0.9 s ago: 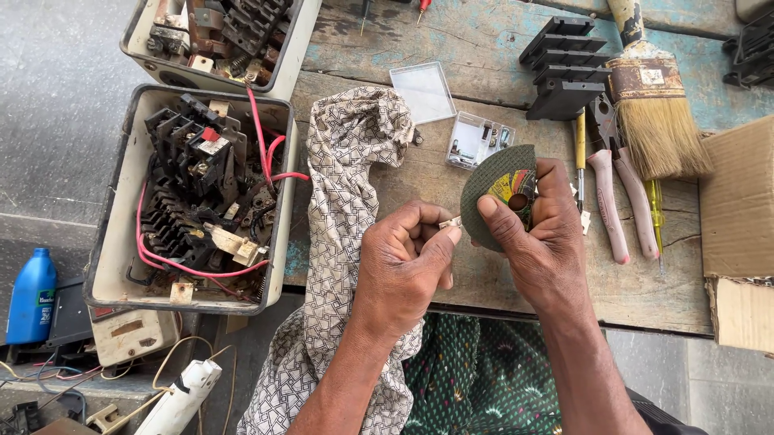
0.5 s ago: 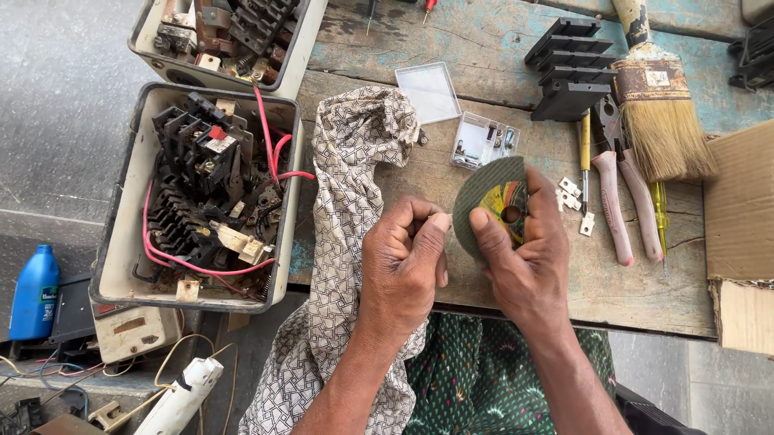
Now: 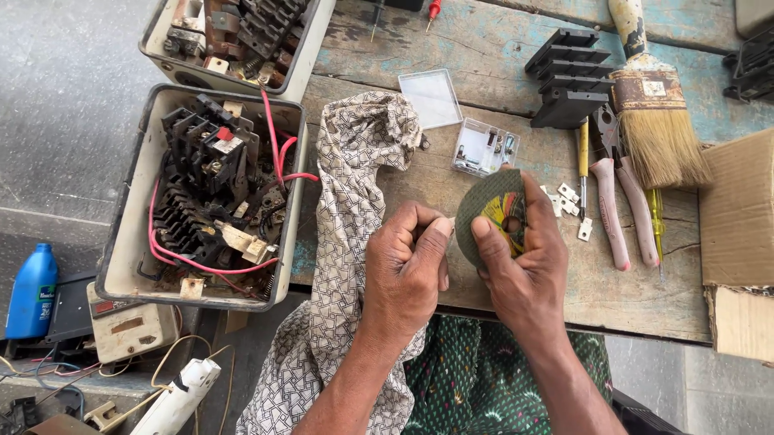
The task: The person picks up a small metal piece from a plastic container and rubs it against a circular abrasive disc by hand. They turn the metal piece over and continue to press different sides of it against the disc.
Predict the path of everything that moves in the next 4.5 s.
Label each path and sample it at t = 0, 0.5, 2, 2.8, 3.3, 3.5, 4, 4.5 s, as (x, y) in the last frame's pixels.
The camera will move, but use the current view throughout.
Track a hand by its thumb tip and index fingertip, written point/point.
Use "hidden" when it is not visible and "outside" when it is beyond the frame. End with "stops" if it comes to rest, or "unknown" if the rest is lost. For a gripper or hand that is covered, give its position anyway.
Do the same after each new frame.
green abrasive disc with yellow label: (497, 217) (495, 194) (506, 233) (498, 221) (503, 228) (504, 212) (499, 212) (496, 233)
small flat metal contact piece: (452, 222) (455, 227) (456, 226) (459, 234) (461, 239) (461, 241) (457, 238) hidden
right hand: (476, 219)/(512, 168) (478, 198)/(514, 153) (491, 236)/(533, 175) (478, 225)/(514, 162) (484, 232)/(523, 169) (483, 216)/(524, 156) (478, 212)/(520, 156) (476, 230)/(516, 173)

